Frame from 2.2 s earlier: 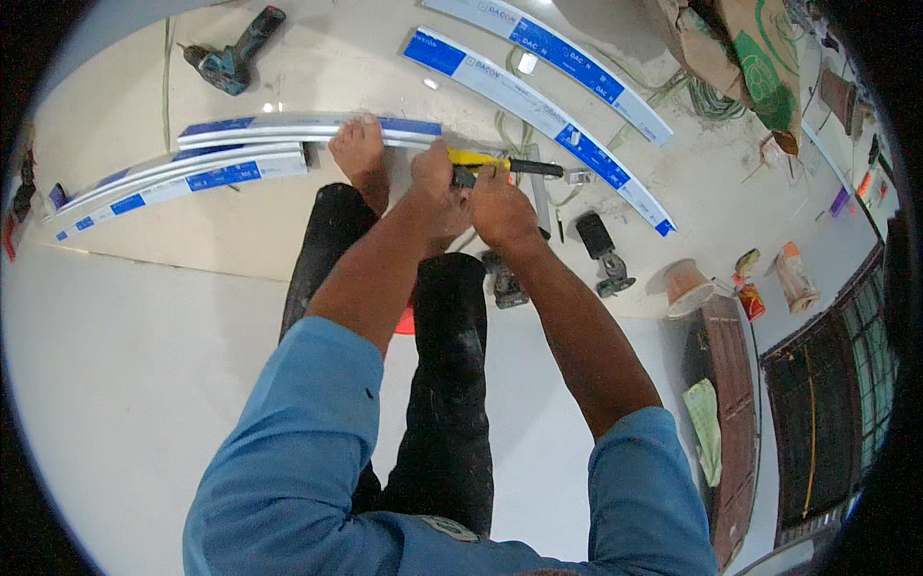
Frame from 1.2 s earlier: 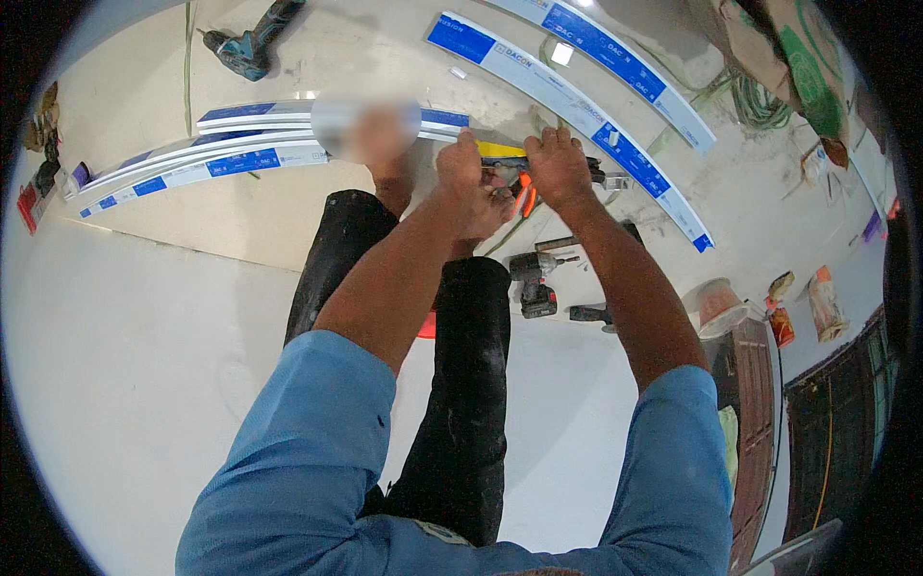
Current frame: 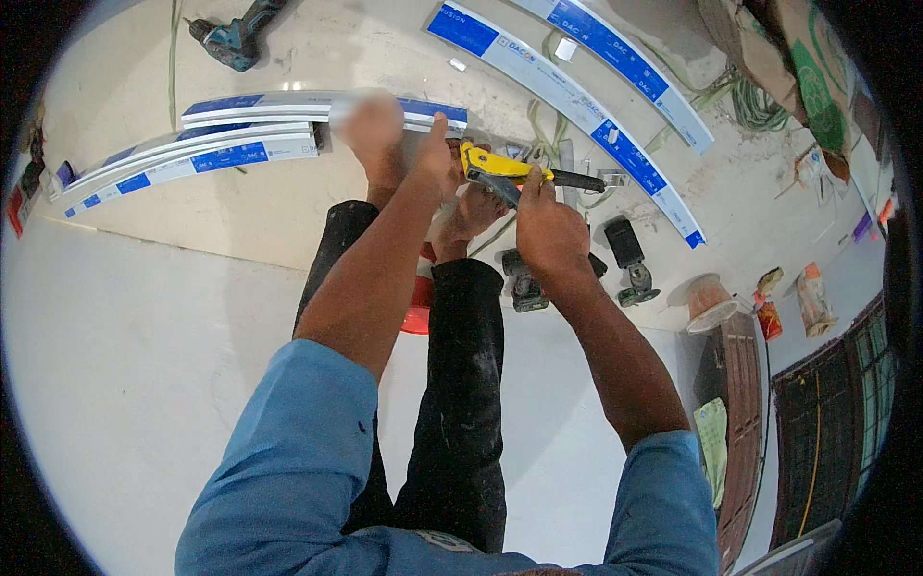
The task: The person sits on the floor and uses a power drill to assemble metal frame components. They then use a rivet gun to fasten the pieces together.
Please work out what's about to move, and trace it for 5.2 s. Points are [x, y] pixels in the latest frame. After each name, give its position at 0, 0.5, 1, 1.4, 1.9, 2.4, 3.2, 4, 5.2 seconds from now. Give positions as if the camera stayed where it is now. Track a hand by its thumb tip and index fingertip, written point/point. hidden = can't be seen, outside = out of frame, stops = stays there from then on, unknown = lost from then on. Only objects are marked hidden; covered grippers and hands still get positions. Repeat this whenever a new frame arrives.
yellow hand rivet gun: [493, 168] [512, 193] [528, 243] [511, 297] [491, 365] [459, 243] [460, 186] [462, 179] [471, 194]
orange-handled pliers: [533, 180] [533, 180] [533, 180] [533, 180] [533, 180] [533, 180] [541, 292] [527, 365] [513, 327]
left hand: [439, 116]/[466, 129] [484, 154]/[500, 162] [525, 173]/[547, 177] [509, 233]/[505, 225] [467, 317]/[454, 322] [484, 267]/[473, 254] [436, 207]/[454, 137] [439, 201]/[456, 123] [447, 202]/[467, 134]
right hand: [532, 216]/[546, 170] [522, 247]/[538, 209] [508, 296]/[495, 278] [499, 357]/[487, 345] [483, 405]/[476, 400] [501, 235]/[500, 226] [529, 312]/[514, 283] [503, 405]/[496, 349] [499, 363]/[497, 332]

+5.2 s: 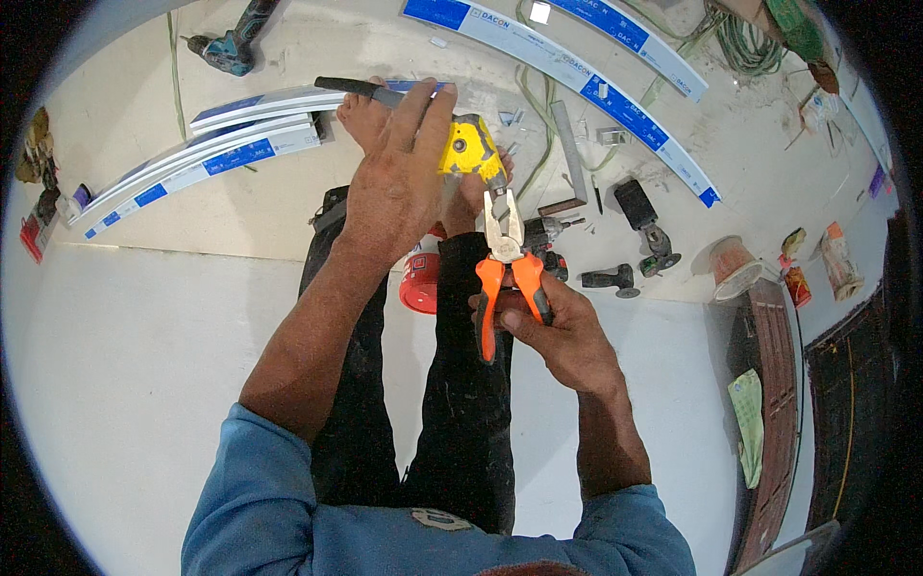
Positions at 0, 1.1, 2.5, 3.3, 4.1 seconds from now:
yellow hand rivet gun: [454, 148] [445, 162] [465, 157] stops
orange-handled pliers: [509, 274] [501, 294] [527, 160] stops
left hand: [434, 160]/[439, 90] [422, 163]/[445, 105] [435, 167]/[450, 107] [434, 164]/[453, 107] [475, 170]/[454, 103]
right hand: [501, 316]/[498, 286] [490, 336]/[479, 324] [512, 191]/[497, 216] [505, 202]/[524, 202] [508, 205]/[516, 210]

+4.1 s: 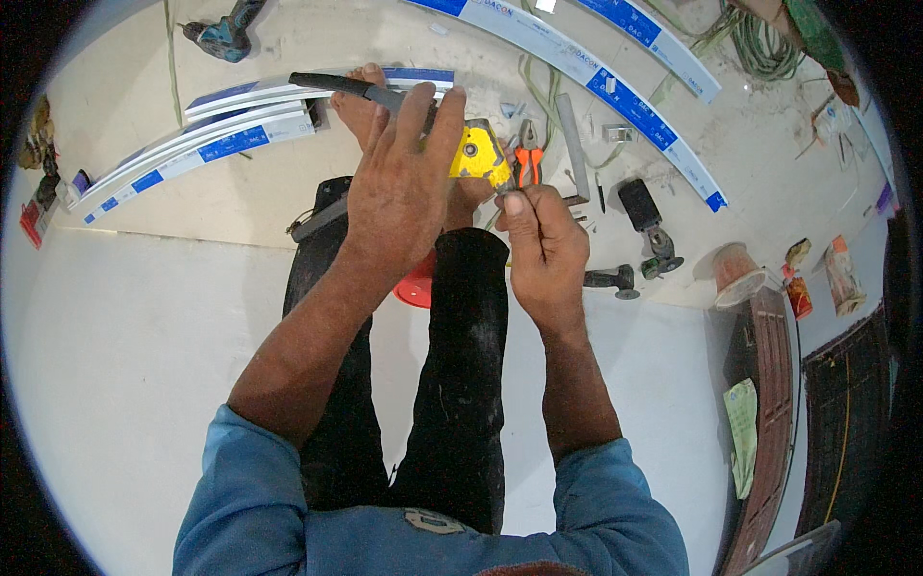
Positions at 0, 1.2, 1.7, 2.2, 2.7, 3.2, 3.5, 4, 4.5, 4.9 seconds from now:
yellow hand rivet gun: [466, 151] [471, 157] [471, 162] [503, 179] [486, 180] [469, 139] [471, 137] stops
left hand: [469, 166]/[448, 94] [483, 184]/[464, 96] [470, 181]/[474, 93] [485, 204]/[501, 118] [492, 168]/[493, 165] [462, 126]/[466, 110] [463, 127]/[455, 104] [462, 124]/[456, 101] [465, 125]/[456, 101] [469, 134]/[460, 107]
right hand: [502, 204]/[511, 209] [508, 215]/[521, 216] [501, 230]/[512, 244] [547, 237]/[569, 171] [491, 218]/[495, 221] [477, 182]/[491, 166] [478, 181]/[491, 162] [476, 178]/[494, 160] [480, 177]/[494, 155] [484, 181]/[497, 159]

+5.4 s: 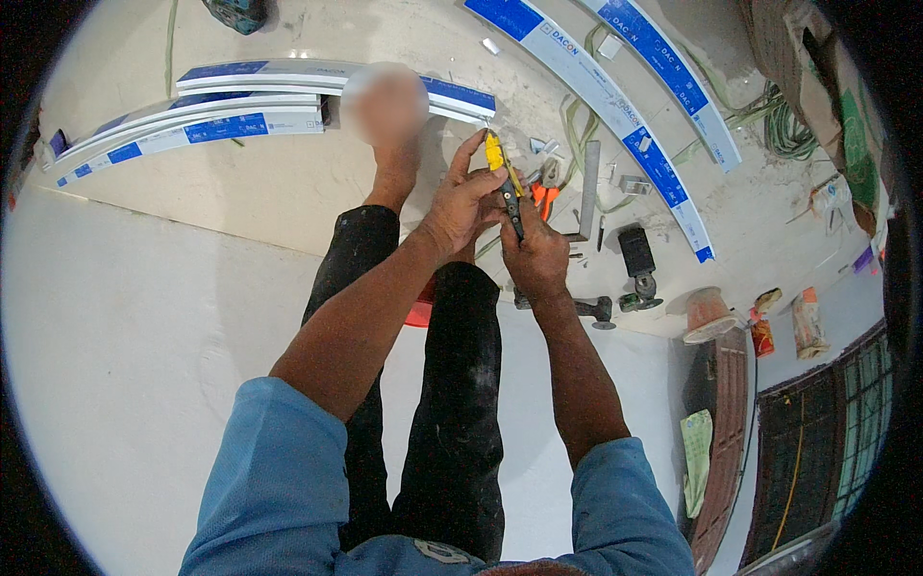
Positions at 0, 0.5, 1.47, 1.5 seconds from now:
left hand: [504, 171]/[489, 134] [502, 166]/[485, 131] [501, 140]/[494, 154] [502, 143]/[494, 154]
right hand: [503, 221]/[522, 198] [502, 217]/[520, 191] [512, 209]/[535, 186] [518, 205]/[544, 179]

